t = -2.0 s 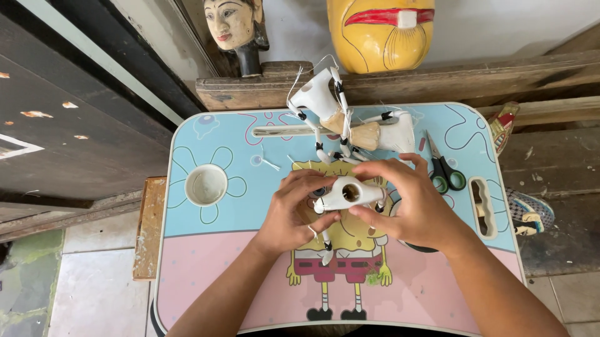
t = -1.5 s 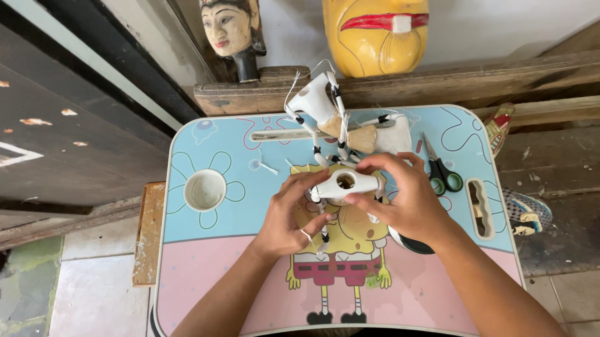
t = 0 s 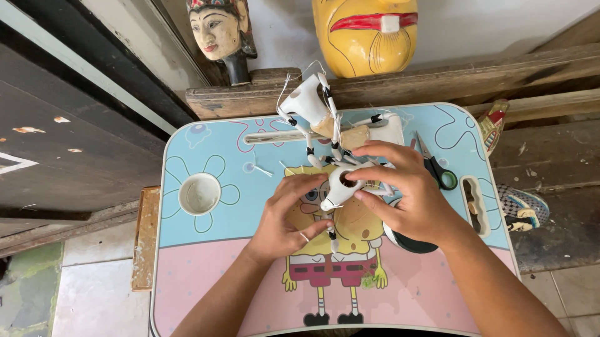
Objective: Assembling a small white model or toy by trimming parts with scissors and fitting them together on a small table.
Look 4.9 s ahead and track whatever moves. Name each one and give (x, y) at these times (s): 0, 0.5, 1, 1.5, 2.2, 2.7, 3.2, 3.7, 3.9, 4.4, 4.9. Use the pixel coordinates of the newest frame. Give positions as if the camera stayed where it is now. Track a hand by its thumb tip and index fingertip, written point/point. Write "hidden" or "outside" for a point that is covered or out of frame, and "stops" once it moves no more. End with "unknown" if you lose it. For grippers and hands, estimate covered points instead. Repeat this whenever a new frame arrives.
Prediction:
scissors with black and green handles: (432, 166) (432, 166) (431, 170) (433, 173) (399, 210) (375, 235) (366, 238) stops
left hand: (334, 221)/(324, 179) (333, 219)/(327, 186) (322, 215)/(318, 199) (320, 218)/(317, 206) (323, 220)/(319, 207) (320, 217)/(319, 211) stops
right hand: (358, 194)/(350, 180) (359, 203)/(351, 178) (437, 182)/(448, 176) (441, 188)/(444, 168) (415, 232)/(395, 204) (392, 263)/(388, 243) (383, 267)/(380, 243) (376, 258)/(371, 233) (374, 258)/(372, 236) stops

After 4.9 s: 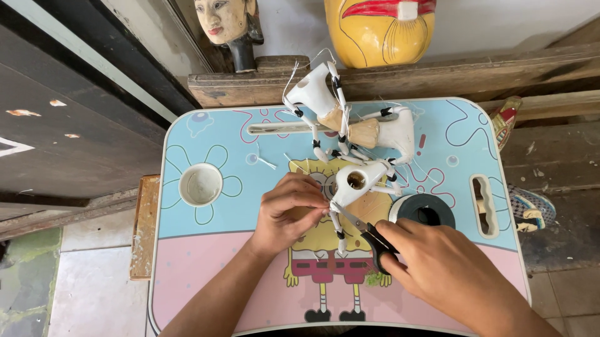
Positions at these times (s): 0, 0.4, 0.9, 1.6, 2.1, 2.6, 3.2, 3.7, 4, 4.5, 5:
scissors with black and green handles: (368, 233) (368, 231) (365, 235) (359, 232) (358, 230) (362, 230) (358, 230) (360, 231) (356, 231) (385, 219) (450, 157)
right hand: (384, 254)/(381, 236) (381, 263)/(380, 226) (380, 265)/(378, 231) (373, 257)/(372, 226) (372, 257)/(373, 227) (373, 261)/(376, 230) (372, 258)/(370, 229) (370, 263)/(377, 233) (367, 258)/(369, 229) (390, 242)/(385, 208) (451, 170)/(459, 158)

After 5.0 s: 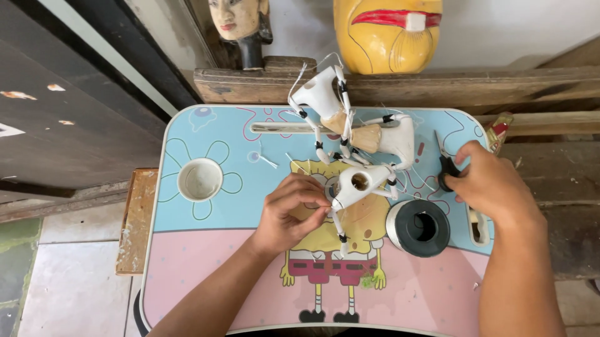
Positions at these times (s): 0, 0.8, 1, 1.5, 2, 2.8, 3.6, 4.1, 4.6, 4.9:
white puppet torso with jointed arms: (358, 185) (359, 182) (358, 181) (356, 181) (356, 181) (348, 186) (357, 173) (361, 169) (396, 144) (448, 122)
left hand: (331, 208)/(328, 204) (331, 209)/(328, 205) (331, 209)/(328, 203) (328, 209)/(329, 203) (320, 207)/(326, 196) (329, 213)/(319, 164) (323, 203)/(315, 154) (318, 200)/(315, 156) stops
right hand: (448, 178)/(455, 167) (348, 221)/(346, 195) (338, 208)/(337, 200) (342, 208)/(341, 209) (338, 222)/(339, 197) (360, 203)/(369, 177) (373, 184)/(387, 172) (378, 178)/(392, 169) (422, 154)/(432, 140) (480, 132)/(495, 118)

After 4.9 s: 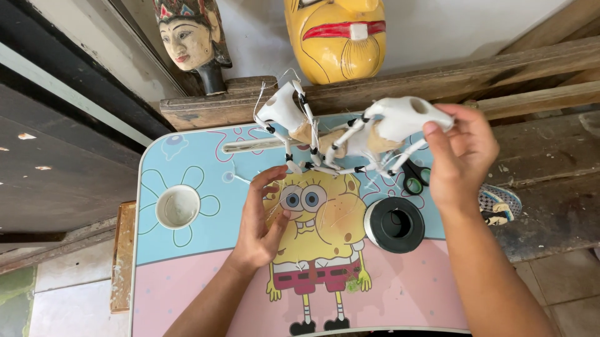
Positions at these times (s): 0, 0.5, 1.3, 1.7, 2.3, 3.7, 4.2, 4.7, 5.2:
white puppet torso with jointed arms: (401, 120) (438, 98) (428, 104) (425, 111) (425, 115) (421, 128) stops
scissors with black and green handles: (412, 172) (412, 172) (412, 172) (412, 172) (412, 172) (412, 172) (410, 174) (430, 190) (444, 170)
left hand: (286, 210)/(281, 172) (286, 210)/(282, 173) (286, 211)/(283, 177) (283, 212)/(283, 174) (286, 212)/(284, 179) (289, 212)/(303, 203) (289, 213)/(303, 206) (290, 214)/(306, 207) (294, 216)/(308, 208)
right hand: (429, 126)/(441, 111) (460, 100)/(472, 94) (434, 107)/(453, 115) (422, 121)/(427, 90) (423, 132)/(437, 94) (445, 156)/(453, 151) (421, 189)/(432, 181) (443, 200)/(428, 185) (459, 177)/(431, 163)

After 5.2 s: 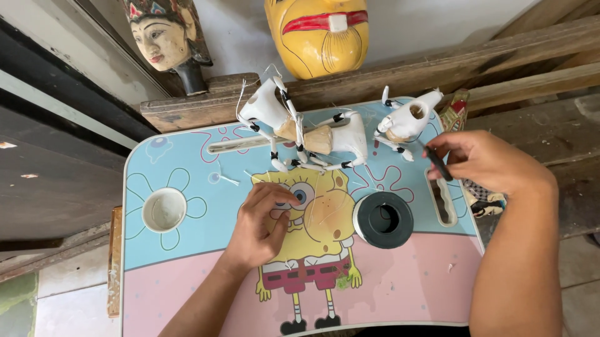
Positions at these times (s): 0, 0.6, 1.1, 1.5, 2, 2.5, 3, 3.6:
scissors with black and green handles: (436, 162) (424, 160) (416, 162) (410, 165) (402, 169) (392, 173) (401, 167) (392, 172)
left hand: (282, 215)/(296, 206) (284, 215)/(296, 204) (285, 216)/(298, 205) (285, 216)/(298, 205) (284, 217)/(301, 213) (311, 205)/(341, 196) (344, 191)/(361, 193) (356, 199)/(363, 179)
right hand: (450, 169)/(422, 155) (450, 173)/(412, 148) (440, 175)/(403, 151) (437, 176)/(401, 154) (428, 179)/(392, 156) (417, 184)/(383, 167) (425, 184)/(396, 161) (416, 187)/(378, 156)

